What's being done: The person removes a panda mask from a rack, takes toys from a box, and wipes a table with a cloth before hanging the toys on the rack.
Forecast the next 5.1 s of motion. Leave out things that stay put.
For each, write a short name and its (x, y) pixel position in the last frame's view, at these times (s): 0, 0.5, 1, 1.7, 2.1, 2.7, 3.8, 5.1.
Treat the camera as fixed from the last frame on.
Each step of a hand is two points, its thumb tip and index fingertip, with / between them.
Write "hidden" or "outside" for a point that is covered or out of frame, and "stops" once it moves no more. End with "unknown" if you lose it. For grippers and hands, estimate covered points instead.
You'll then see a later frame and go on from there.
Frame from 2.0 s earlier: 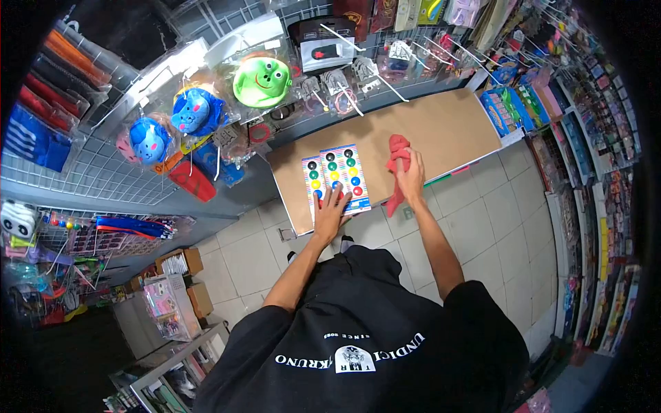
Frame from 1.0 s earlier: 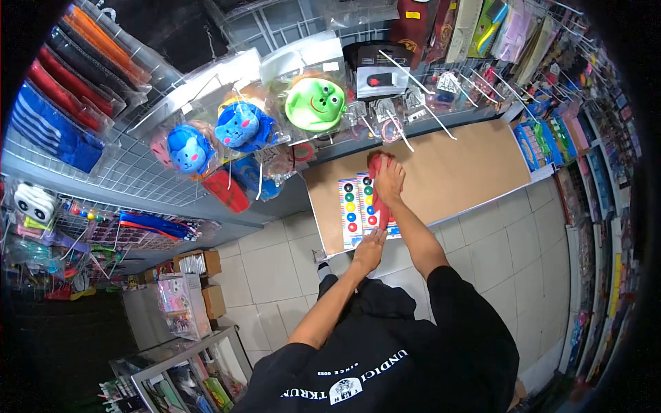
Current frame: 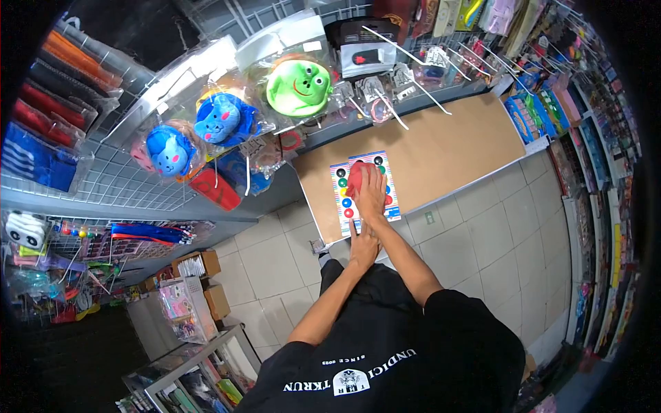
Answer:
red cloth: (357, 179) (365, 147) (340, 210) (332, 169) (332, 177) (327, 165) (401, 166) (401, 166)
blue-topped pack of colorful magnets: (385, 186) (385, 186) (385, 186) (385, 186) (385, 186) (385, 186) (388, 198) (286, 280)
left hand: (377, 242)/(377, 225) (379, 247)/(381, 221) (374, 253)/(368, 229) (372, 257)/(367, 230) (365, 238)/(350, 214) (368, 242)/(352, 217) (371, 234)/(367, 218) (315, 290)/(298, 265)
right hand: (355, 190)/(364, 167) (371, 135)/(385, 128) (337, 223)/(345, 200) (332, 177)/(336, 156) (335, 186)/(336, 164) (330, 175)/(331, 151) (397, 216)/(397, 220) (386, 224)/(373, 206)

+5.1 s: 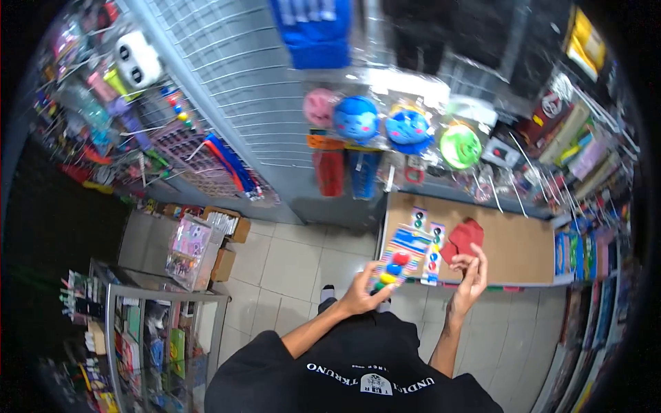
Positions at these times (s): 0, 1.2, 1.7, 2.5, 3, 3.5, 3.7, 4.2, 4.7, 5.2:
blue-topped pack of colorful magnets: (398, 262) (125, 127) (140, 123) (179, 111) stops
blue-topped pack of colorful magnets: (435, 253) (435, 253) (435, 253) (435, 253) (433, 251) (439, 252) (450, 265) (388, 267) (251, 191) (132, 134)
left hand: (391, 289)/(386, 264) (131, 142)/(114, 131) (146, 139)/(130, 126) (196, 123)/(173, 111) (226, 175)/(207, 172) (291, 237)/(289, 233) (311, 237)/(309, 234) (366, 298)/(366, 245) (244, 223)/(221, 197) (136, 155)/(120, 151)
right hand: (476, 258)/(470, 245) (282, 260)/(284, 256) (277, 263)/(280, 259) (307, 277)/(311, 271) (443, 266)/(448, 265) (441, 278)/(442, 278) (465, 277)/(466, 277) (423, 249)/(423, 249) (322, 238)/(325, 234) (311, 248)/(314, 247)

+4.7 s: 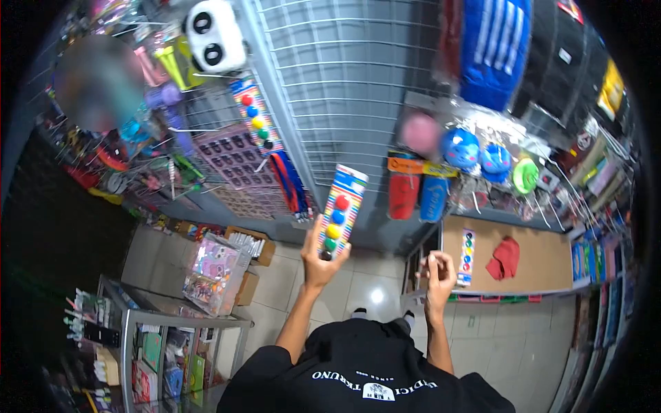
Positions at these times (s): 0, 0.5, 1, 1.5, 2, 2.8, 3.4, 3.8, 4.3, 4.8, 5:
blue-topped pack of colorful magnets: (340, 212) (193, 128) (210, 121) (245, 116) (251, 111) (254, 120) stops
blue-topped pack of colorful magnets: (467, 256) (467, 256) (467, 256) (467, 256) (467, 256) (468, 256) (499, 272) (452, 273) (318, 233) (187, 130) (194, 120)
left hand: (348, 246)/(322, 217) (212, 154)/(184, 144) (219, 148)/(191, 132) (257, 138)/(234, 124) (278, 145)/(245, 129) (317, 265)/(310, 261) (353, 271)/(350, 265) (408, 302)/(407, 256) (331, 264)/(303, 239) (210, 157)/(183, 143) (216, 146)/(188, 131)
right hand: (432, 258)/(432, 254) (410, 270)/(411, 268) (394, 281)/(396, 280) (387, 289)/(389, 287) (423, 292)/(423, 288) (457, 275)/(474, 276) (509, 276)/(515, 279) (476, 272)/(486, 275) (404, 266)/(407, 258) (385, 287)/(386, 283) (384, 294)/(385, 289)

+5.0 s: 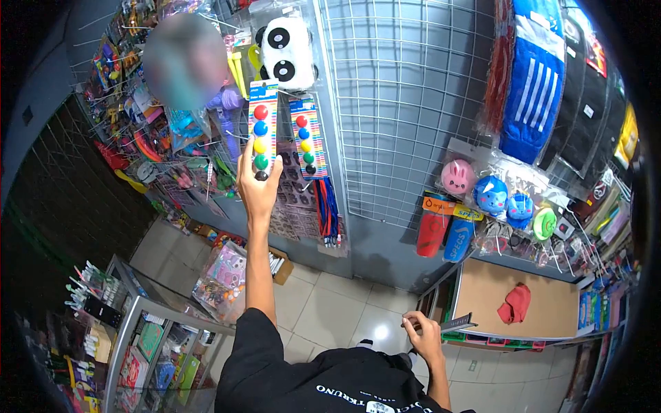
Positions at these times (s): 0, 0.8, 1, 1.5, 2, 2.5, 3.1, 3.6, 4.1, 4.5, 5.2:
blue-topped pack of colorful magnets: (261, 129) (299, 134) (304, 133) (308, 139) stops
left hand: (278, 158)/(253, 138) (313, 160)/(292, 141) (321, 161)/(296, 141) (367, 186)/(338, 174) (490, 301)/(495, 292) (453, 412)/(461, 410) outside outside outside outside outside
right hand: (406, 322)/(407, 318) (410, 323)/(411, 320) (420, 323)/(421, 319) (430, 344)/(432, 340) (442, 398)/(445, 394) outside outside outside outside outside outside

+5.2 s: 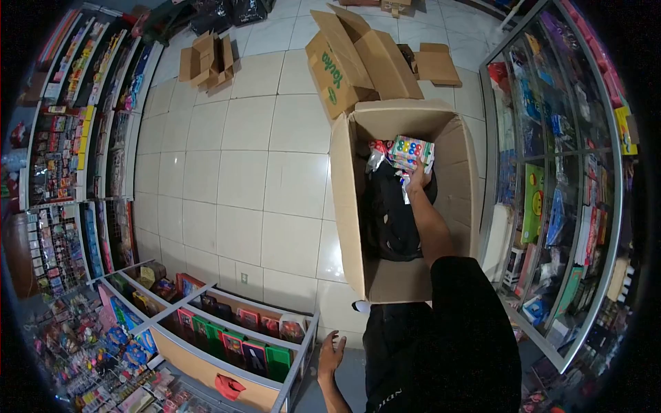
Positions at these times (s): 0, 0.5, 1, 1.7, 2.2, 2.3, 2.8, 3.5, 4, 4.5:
red cloth: (229, 386) (229, 386) (229, 386) (229, 386) (229, 386) (229, 386) (229, 386) (217, 392) (197, 384) (197, 384)
bunch of green-topped magnet packs: (411, 154) (419, 155) (392, 225) outside outside outside outside (253, 407) stops
left hand: (344, 339)/(336, 332) (340, 328)/(332, 319) (326, 334)/(318, 325) outside/(284, 395) outside outside (249, 410)/(251, 406) (255, 401)/(263, 401) stops
right hand: (417, 155)/(425, 160) (427, 160)/(423, 158) (408, 202)/(395, 202) (285, 399)/(271, 388) outside outside (248, 411)/(227, 406) (236, 392)/(232, 390) (242, 389)/(231, 390) (253, 397)/(243, 397)

